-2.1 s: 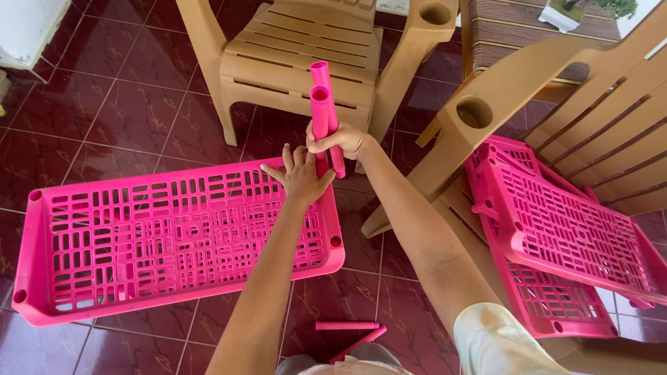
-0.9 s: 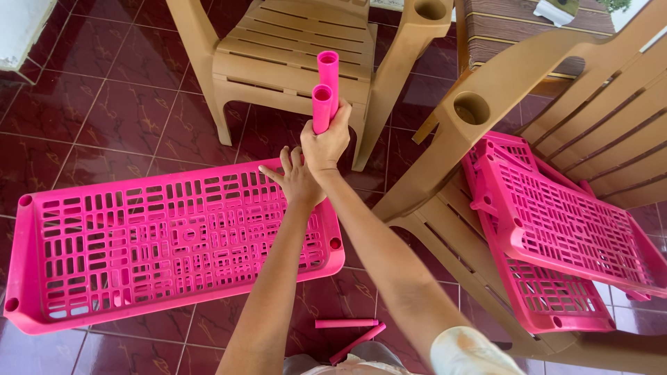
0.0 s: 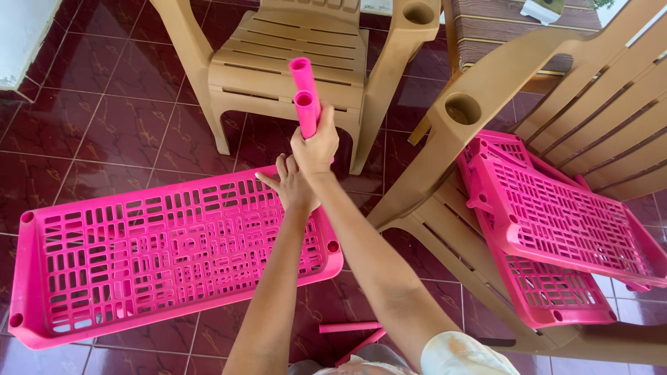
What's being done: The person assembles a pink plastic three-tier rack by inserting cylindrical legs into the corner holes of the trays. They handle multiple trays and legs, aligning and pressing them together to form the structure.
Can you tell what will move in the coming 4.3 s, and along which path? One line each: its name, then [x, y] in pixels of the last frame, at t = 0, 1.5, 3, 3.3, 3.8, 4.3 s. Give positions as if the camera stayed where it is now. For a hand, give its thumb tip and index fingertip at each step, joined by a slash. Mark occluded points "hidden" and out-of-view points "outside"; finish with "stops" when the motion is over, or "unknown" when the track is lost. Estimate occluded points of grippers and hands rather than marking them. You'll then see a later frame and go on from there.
pink slotted tray: [175, 253] [232, 289] [232, 289] [232, 289] [197, 284] [200, 285]
pink tube leg: [307, 123] [385, 309] [372, 313] [392, 317] stops
pink tube leg: [308, 92] [364, 292] [353, 324] [358, 330] stops
left hand: [326, 178]/[301, 157] [365, 340]/[371, 323] [338, 358]/[335, 342] [327, 319]/[310, 304] [347, 333]/[343, 320] [344, 297]/[359, 270]
right hand: [304, 127]/[315, 106] [375, 308]/[376, 289] [357, 331]/[344, 304] [352, 312]/[351, 287] [339, 290]/[340, 267] [341, 278]/[337, 261]

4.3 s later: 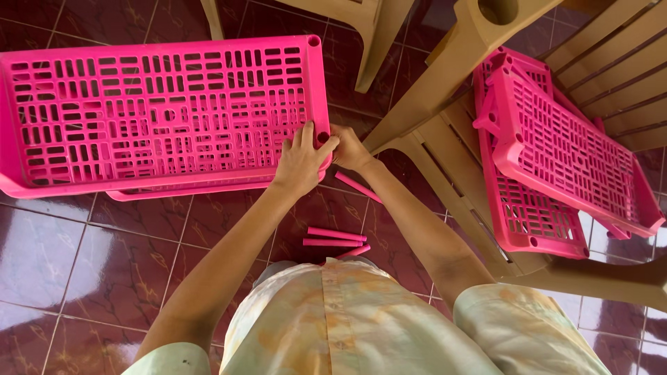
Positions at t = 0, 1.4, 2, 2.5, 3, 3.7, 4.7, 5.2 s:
pink slotted tray: [167, 116] [130, 117] [121, 129] [124, 127] [132, 118] [135, 118] [228, 117] [244, 100]
partly assembled pink rack: [203, 146] [178, 143] [170, 153] [170, 149] [174, 141] [165, 138] [244, 142] [230, 134]
left hand: [319, 168]/[336, 138] [291, 184]/[286, 164] [283, 142]/[255, 116] [291, 117]/[278, 105] [291, 118]/[277, 87] [140, 167]/[84, 179] [241, 189]/[250, 195] [161, 212]/[130, 198]
right hand: [319, 154]/[317, 136] [292, 175]/[276, 159] [288, 150]/[286, 144] [279, 111]/[278, 100] [282, 88]/[285, 81] [278, 160]/[282, 142] [309, 85]/[303, 52] [180, 204]/[139, 193]

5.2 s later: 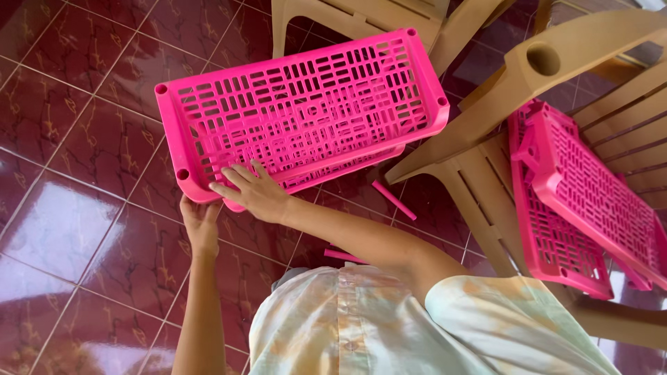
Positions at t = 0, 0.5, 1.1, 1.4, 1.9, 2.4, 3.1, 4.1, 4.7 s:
pink slotted tray: [311, 112] [317, 123] [327, 126] [328, 128] [328, 134] [337, 132] [328, 144] [328, 160] [400, 178]
partly assembled pink rack: [302, 141] [302, 151] [304, 149] [305, 146] [303, 150] [309, 145] [308, 153] stops
left hand: [219, 203]/[194, 186] [232, 206]/[215, 189] [256, 214]/[248, 200] [241, 212]/[240, 203] [212, 159]/[190, 134] [207, 151]/[197, 139] [155, 154]/[195, 147] [186, 194]/[196, 173] [262, 267]/[256, 213]
right hand: [242, 198]/[211, 182] [260, 212]/[241, 203] [245, 231]/[231, 210] [252, 233]/[237, 216] [223, 223]/[238, 205] [217, 210]/[198, 155] [207, 210]/[204, 166] [418, 163]/[415, 146] [460, 205]/[466, 187]

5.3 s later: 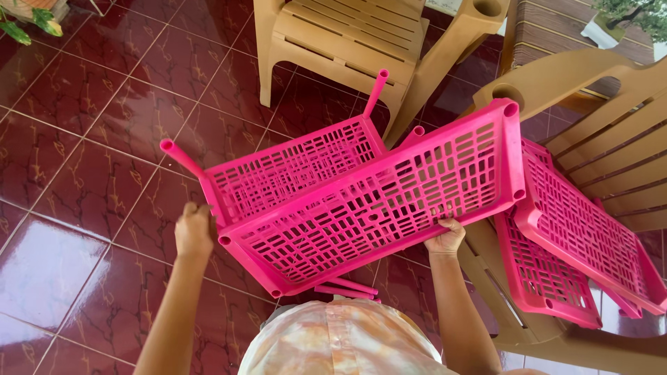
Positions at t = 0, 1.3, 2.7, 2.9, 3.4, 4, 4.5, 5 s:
pink slotted tray: [377, 203] [337, 263] [306, 259] [308, 256] [319, 264] stops
partly assembled pink rack: [297, 179] [297, 179] [297, 179] [297, 179] [297, 179] [297, 179] [290, 184] [255, 236]
pink tube leg: [176, 212] [176, 212] [176, 212] [176, 212] [176, 212] [176, 212] [182, 187] [184, 239]
pink tube leg: [183, 159] [183, 159] [183, 159] [183, 159] [183, 159] [183, 159] [171, 170] [106, 260]
left hand: [213, 218]/[210, 209] [242, 263]/[244, 254] [244, 276]/[241, 273] [250, 268]/[226, 261] [273, 254]/[264, 243] [206, 221]/[161, 245] [204, 193]/[196, 184] [209, 234]/[199, 225]
right hand: [440, 221]/[446, 197] [324, 250]/[317, 246] [337, 272]/[332, 258] [337, 272]/[332, 260] [343, 265]/[338, 254] [365, 257]/[360, 245] [336, 263]/[332, 249] [263, 273]/[265, 243]

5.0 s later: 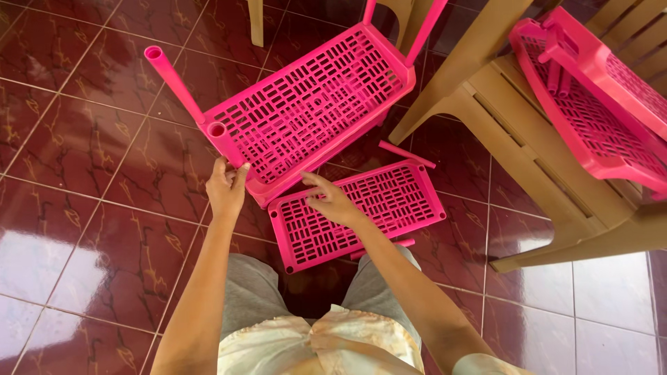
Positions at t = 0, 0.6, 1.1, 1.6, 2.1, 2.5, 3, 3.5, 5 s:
partly assembled pink rack: [311, 109] [320, 111] [327, 104] [328, 101] [327, 105] [326, 106] [320, 113] [302, 127] [310, 116]
pink tube leg: [228, 147] [254, 147] [264, 146] [258, 142] [263, 144] [274, 139] [367, 193] [354, 202] [368, 154]
pink tube leg: [175, 86] [195, 94] [207, 97] [206, 97] [210, 100] [207, 103] [201, 104] [216, 121] [195, 139]
left hand: [246, 165]/[234, 158] [276, 187]/[261, 161] [288, 187]/[260, 160] [284, 193]/[266, 168] [287, 189]/[268, 164] [288, 189]/[276, 168] [280, 183]/[264, 165] [298, 225]/[272, 204] [223, 156]/[210, 150]
right hand: [306, 200]/[303, 172] [243, 159]/[247, 154] [255, 150]/[261, 167] [254, 151]/[258, 156] [251, 164]/[264, 172] [270, 139]/[267, 155] [353, 196]/[370, 192] [335, 226]/[349, 207] [179, 142]/[196, 155]

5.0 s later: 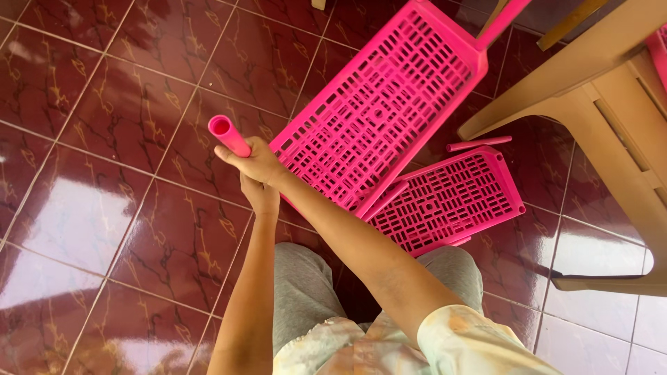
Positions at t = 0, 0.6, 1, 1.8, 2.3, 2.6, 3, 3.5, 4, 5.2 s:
partly assembled pink rack: [375, 115] [313, 95] [332, 105] [334, 105] [327, 95] [331, 103] [302, 117] [303, 123] [293, 130] [300, 117]
pink tube leg: [238, 145] [303, 209] [358, 216] [358, 214] [357, 223] [448, 219] [406, 226] [407, 238] stops
left hand: [269, 164]/[254, 154] [315, 215]/[301, 204] [360, 223]/[352, 207] [357, 216]/[354, 205] [357, 219]/[353, 209] [371, 217]/[359, 211] [390, 220]/[377, 216] [402, 205]/[378, 183] [352, 193]/[329, 170] [215, 206]/[192, 193]
right hand: [220, 151]/[238, 166] [286, 233]/[301, 225] [332, 207]/[346, 223] [335, 203]/[345, 220] [341, 220]/[355, 226] [423, 214]/[431, 215] [390, 236]/[409, 213] [423, 205]/[429, 192] [400, 193]/[412, 169] [359, 149]/[381, 115]

